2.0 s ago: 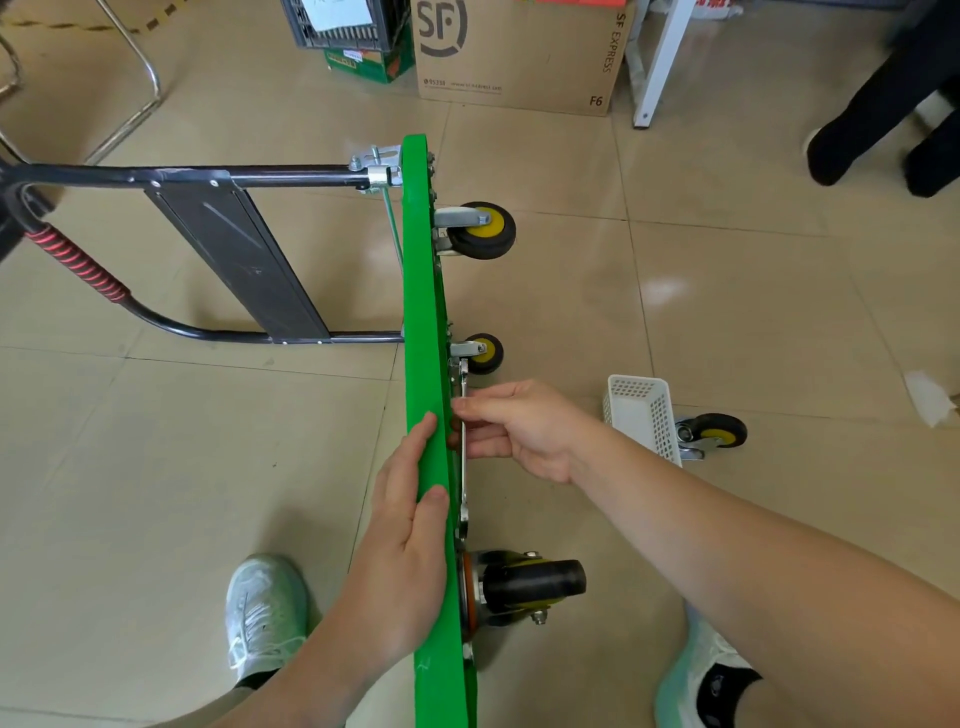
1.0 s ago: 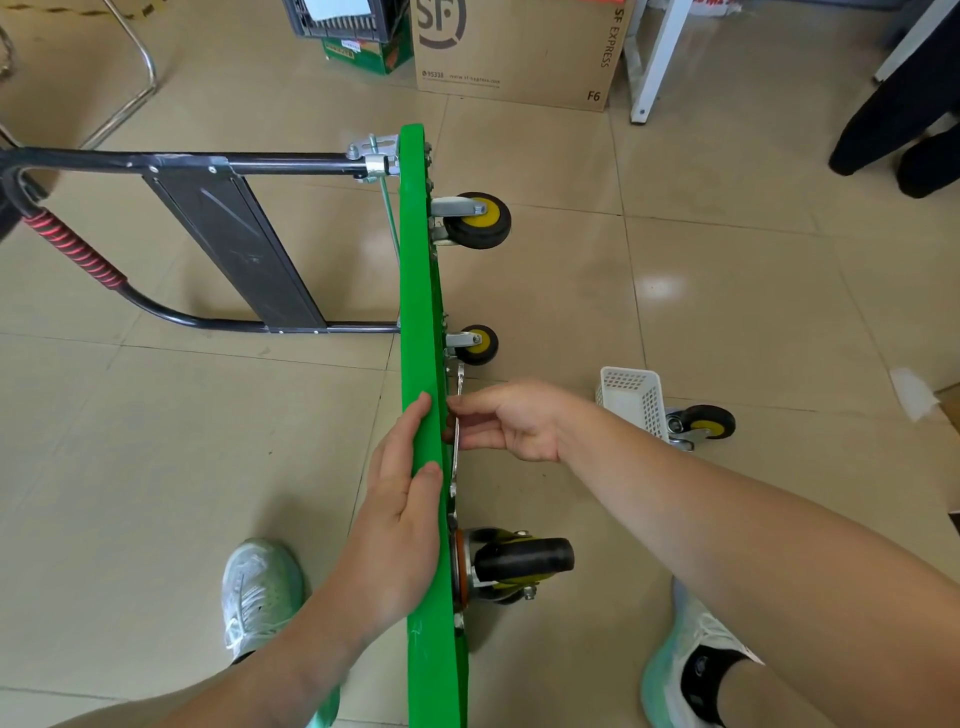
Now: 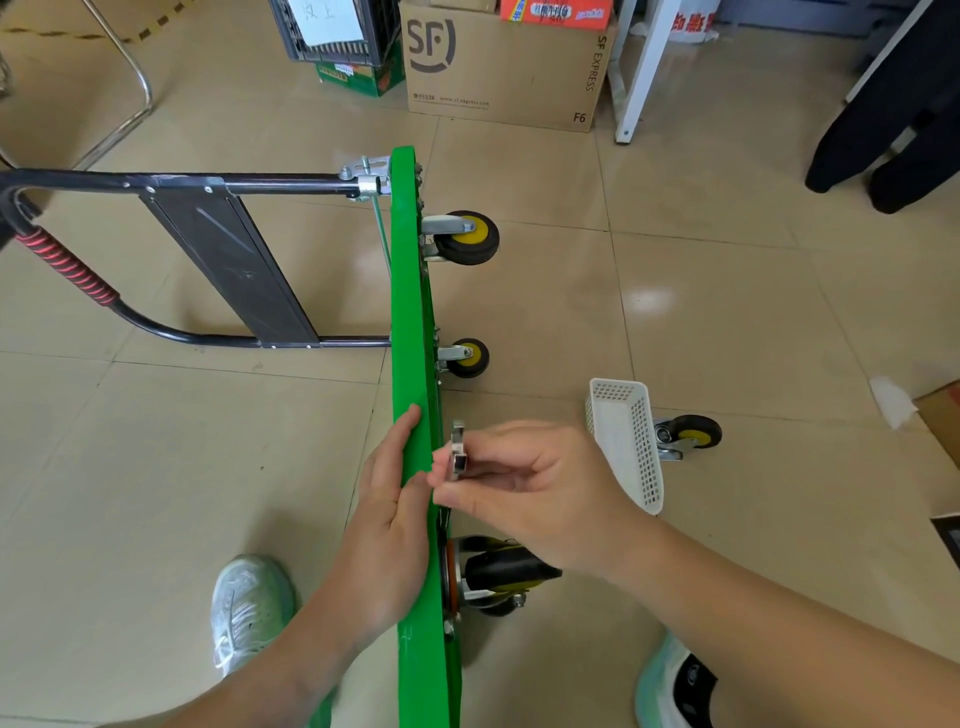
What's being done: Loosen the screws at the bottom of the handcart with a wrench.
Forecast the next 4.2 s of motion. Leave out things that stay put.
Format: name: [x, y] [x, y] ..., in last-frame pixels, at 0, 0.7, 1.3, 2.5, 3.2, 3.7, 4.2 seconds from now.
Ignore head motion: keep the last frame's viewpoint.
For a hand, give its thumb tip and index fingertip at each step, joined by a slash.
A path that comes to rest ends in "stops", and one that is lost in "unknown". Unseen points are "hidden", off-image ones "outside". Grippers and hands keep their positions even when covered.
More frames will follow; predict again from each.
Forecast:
silver metal wrench: [454, 465] [456, 444] [453, 442] [448, 455] [454, 438] [496, 414] [452, 446]
right hand: [445, 489]/[433, 455] [448, 407]/[440, 410] [441, 419]/[438, 422] [436, 428]/[432, 435] [445, 427]/[439, 403] [500, 389]/[489, 378] [442, 424]/[436, 421]

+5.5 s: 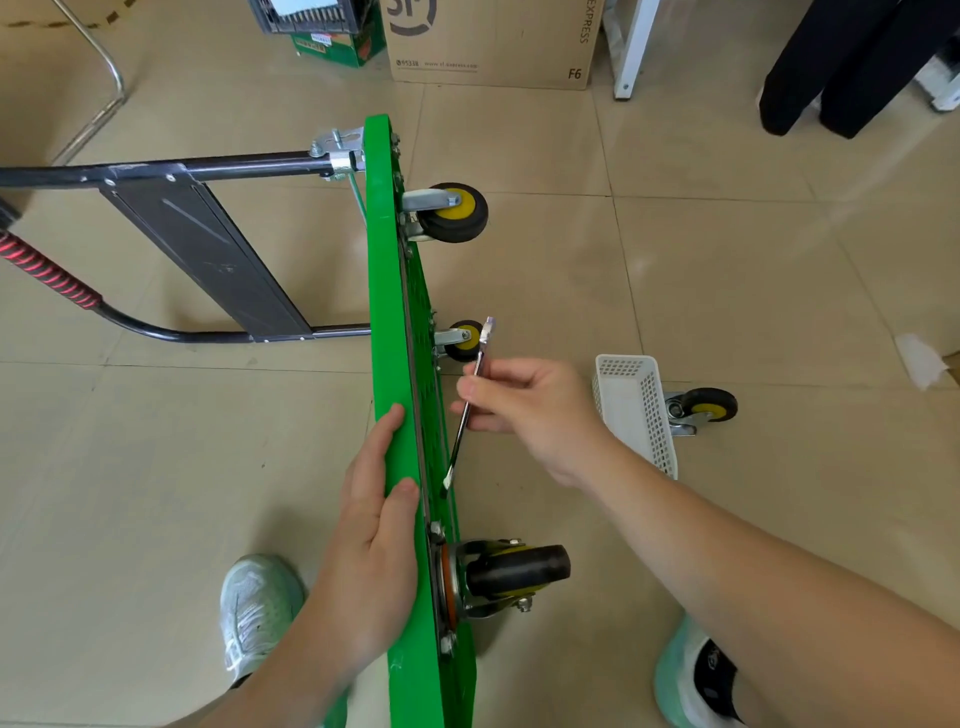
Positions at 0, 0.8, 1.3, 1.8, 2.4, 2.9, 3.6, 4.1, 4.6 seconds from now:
silver metal wrench: [468, 404] [445, 462] [448, 472] [438, 459] [453, 453] [460, 442] [441, 451] [449, 464] [462, 435]
right hand: [459, 386]/[461, 373] [435, 437]/[435, 439] [438, 456]/[437, 461] [429, 468]/[421, 444] [442, 457]/[438, 423] [452, 417]/[449, 411] [431, 438]/[426, 427] [440, 473]/[436, 437] [449, 414]/[449, 394]

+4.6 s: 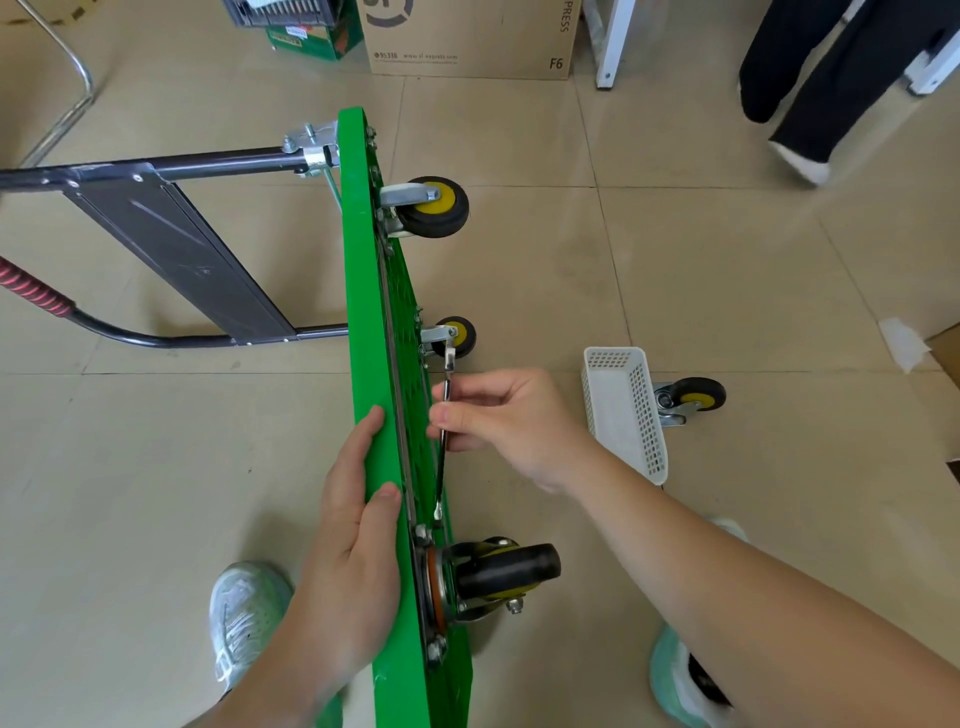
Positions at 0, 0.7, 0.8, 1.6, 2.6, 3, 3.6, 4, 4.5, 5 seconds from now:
silver metal wrench: [444, 435] [435, 457] [431, 456] [432, 451] [460, 404] [486, 491] [508, 614] [544, 649] [574, 676] [590, 700]
right hand: [430, 414]/[429, 393] [421, 432]/[423, 431] [420, 431]/[421, 431] [420, 445]/[416, 427] [455, 380]/[452, 364] [479, 459]/[476, 441] [492, 576]/[498, 570] [521, 612]/[536, 607] [582, 653]/[599, 667] [597, 666]/[609, 680]

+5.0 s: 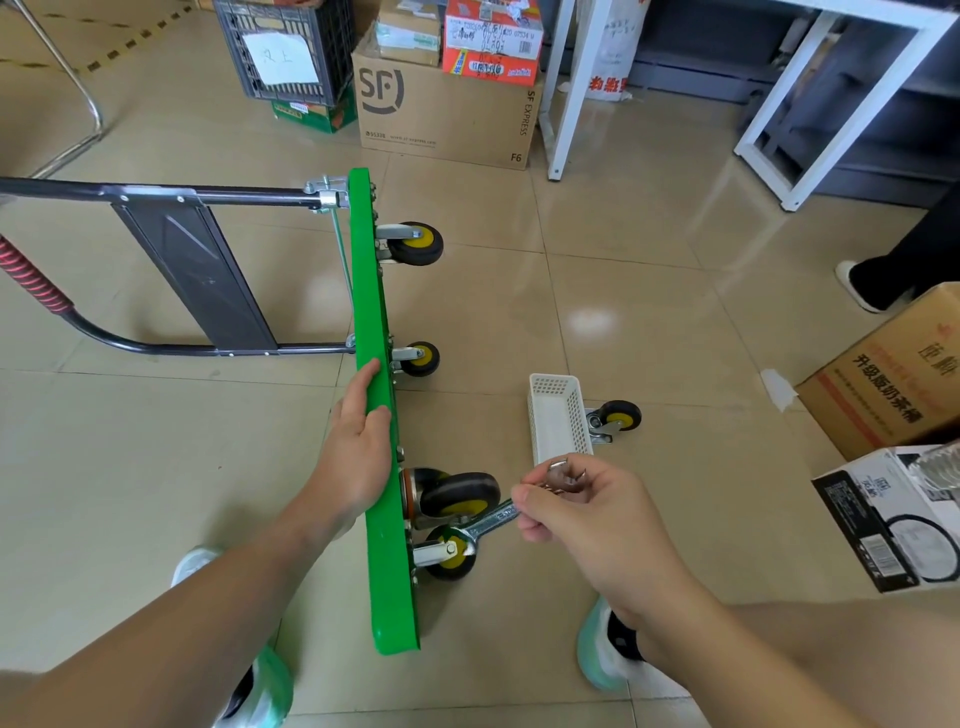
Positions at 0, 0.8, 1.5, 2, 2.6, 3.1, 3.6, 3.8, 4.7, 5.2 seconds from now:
silver metal wrench: [510, 509] [510, 535] [488, 516] [462, 485] [434, 458] [426, 461] [423, 463] [428, 452] [407, 444] [410, 510]
right hand: [516, 494]/[521, 491] [516, 553]/[521, 534] [494, 525]/[494, 498] [459, 491]/[451, 471] [420, 470]/[418, 457] [414, 471]/[409, 459] [413, 470]/[408, 455] [418, 458]/[410, 436] [389, 436]/[379, 420] [404, 506]/[385, 504]

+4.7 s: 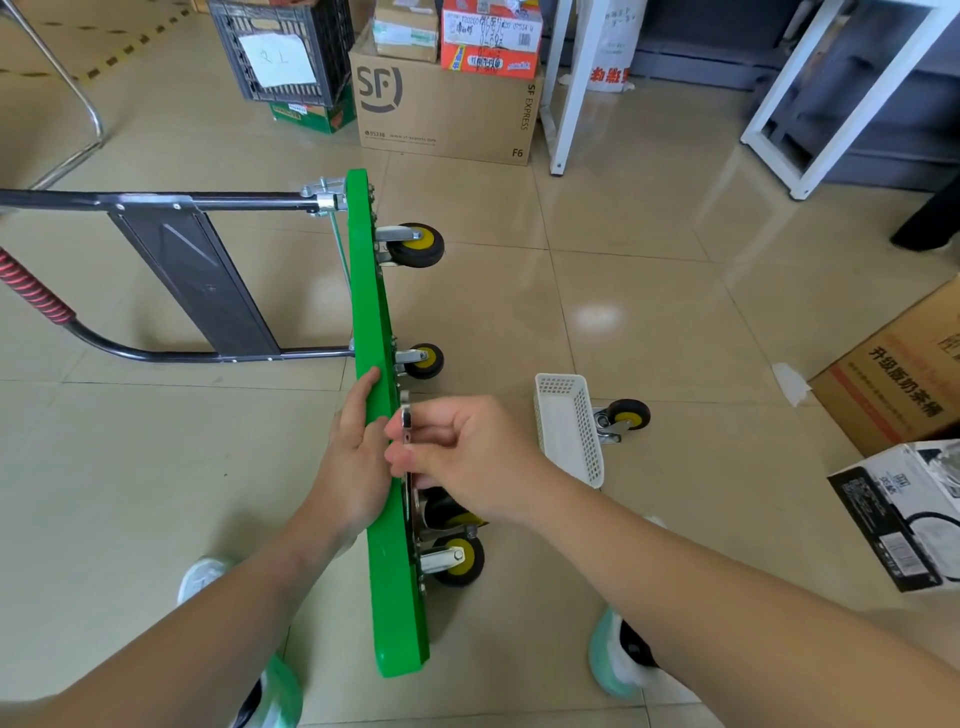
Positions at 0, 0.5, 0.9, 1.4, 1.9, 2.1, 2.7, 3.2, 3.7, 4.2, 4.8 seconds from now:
silver metal wrench: [408, 458] [412, 530] [410, 525] [412, 530] [414, 528] [423, 524] [431, 610] [436, 645] [437, 639] [446, 642] [449, 649]
right hand: [389, 450]/[377, 435] [405, 525]/[385, 524] [426, 560]/[385, 516] [387, 484]/[380, 504] [372, 495]/[397, 543] [378, 502]/[397, 515] [402, 636]/[411, 645] [417, 715]/[420, 673] [427, 702]/[427, 673] [434, 689]/[429, 669] [432, 682]/[431, 689]

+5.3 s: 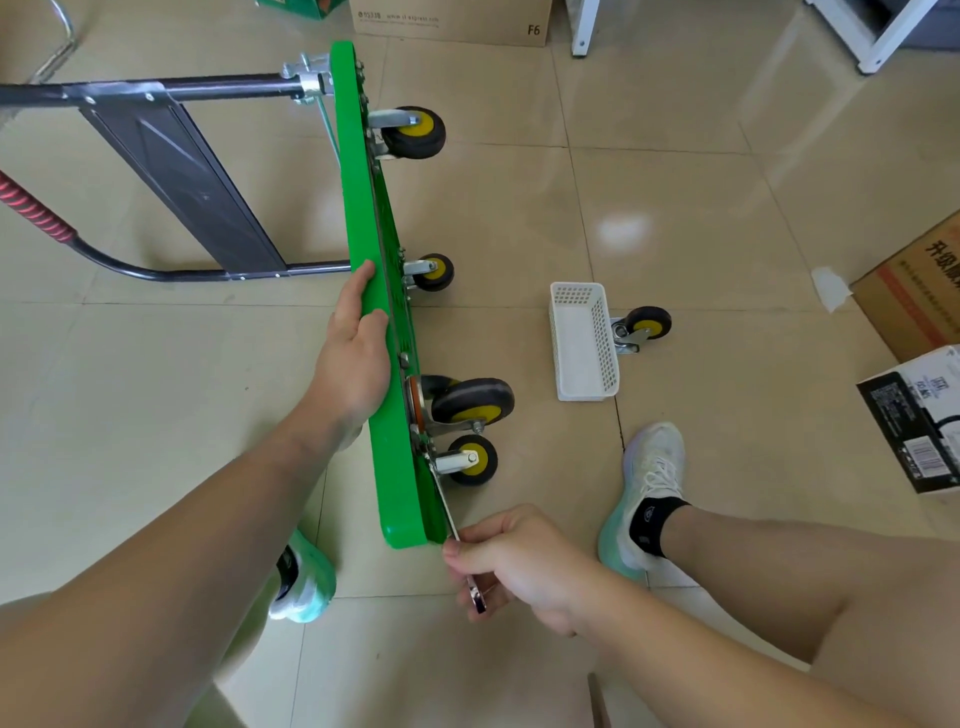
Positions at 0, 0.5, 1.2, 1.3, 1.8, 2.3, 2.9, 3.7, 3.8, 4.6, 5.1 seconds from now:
silver metal wrench: [454, 533] [448, 522] [445, 526] [445, 526] [447, 527] [450, 526] [439, 489] [451, 524] [450, 527] [441, 502] [460, 538]
right hand: [439, 556]/[440, 559] [430, 541]/[436, 551] [427, 543]/[430, 548] [428, 542]/[429, 545] [436, 539]/[428, 538] [440, 539]/[430, 538] [442, 514]/[433, 501] [435, 535]/[437, 548] [434, 537]/[437, 548] [436, 530]/[429, 507] [449, 549]/[438, 545]

